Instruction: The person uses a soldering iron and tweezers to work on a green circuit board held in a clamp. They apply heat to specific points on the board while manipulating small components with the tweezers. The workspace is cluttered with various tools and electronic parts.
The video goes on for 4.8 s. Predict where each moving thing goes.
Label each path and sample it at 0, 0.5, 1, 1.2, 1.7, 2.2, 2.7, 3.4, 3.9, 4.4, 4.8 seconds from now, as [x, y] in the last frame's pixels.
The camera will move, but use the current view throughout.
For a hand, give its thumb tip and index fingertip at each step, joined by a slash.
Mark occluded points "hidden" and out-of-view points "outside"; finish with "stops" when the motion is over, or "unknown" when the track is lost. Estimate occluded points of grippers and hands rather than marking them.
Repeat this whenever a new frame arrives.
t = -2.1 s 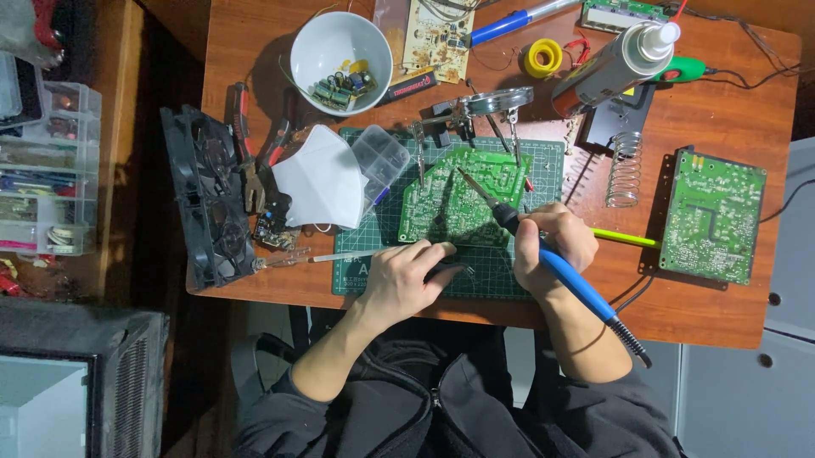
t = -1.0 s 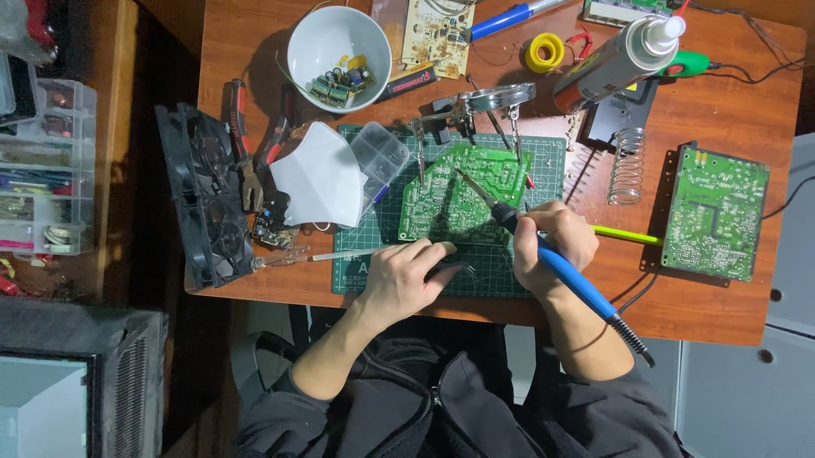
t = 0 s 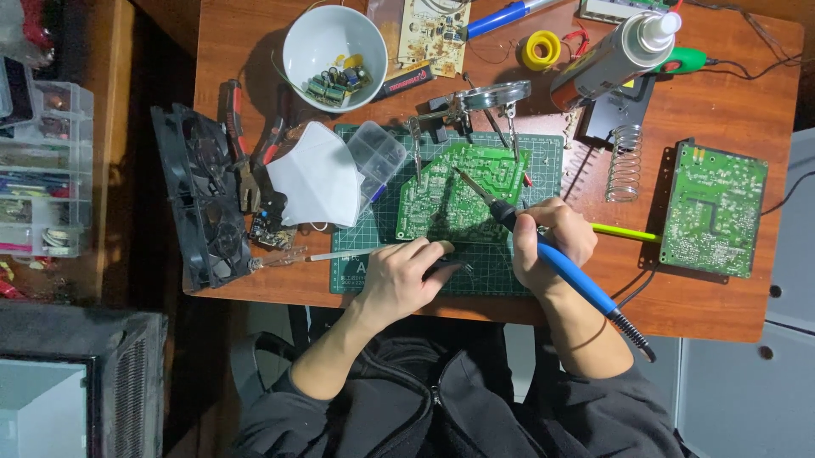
black tweezers: [443, 265] [444, 263] [442, 263] [443, 263] [430, 269] [383, 210] [405, 176] [410, 191] stops
left hand: [456, 264]/[453, 249] [457, 266]/[453, 248] [455, 265]/[453, 250] [455, 265]/[453, 250] [451, 257]/[449, 255] [385, 205]/[395, 195] [428, 179]/[420, 146] [425, 195]/[416, 187] stops

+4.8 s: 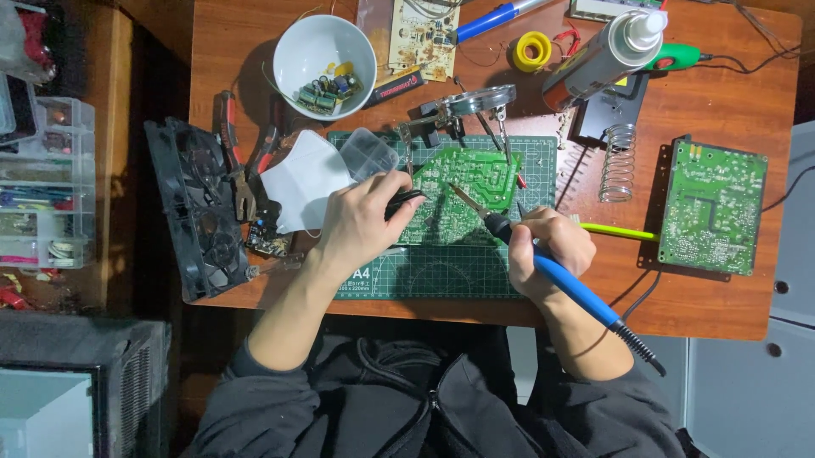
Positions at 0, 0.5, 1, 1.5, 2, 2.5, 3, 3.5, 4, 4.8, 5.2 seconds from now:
blue soldering iron: [549, 267] [544, 265] [545, 266] [541, 264] [540, 267] [542, 268] [538, 266] [541, 264] [535, 270] [536, 273] [530, 270]
right hand: [520, 221]/[514, 235] [514, 222]/[511, 236] [516, 224]/[510, 234] [511, 221]/[508, 233] [506, 225]/[505, 238] [508, 226]/[509, 241] [507, 227]/[506, 240] [501, 224]/[509, 232] [491, 229]/[499, 238] stops

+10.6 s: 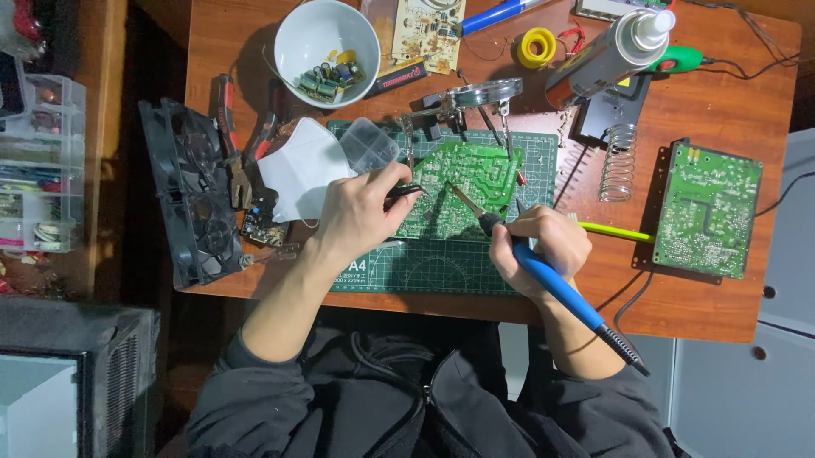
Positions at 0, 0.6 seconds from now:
right hand: [497, 223]/[501, 236] [506, 235]/[519, 251]

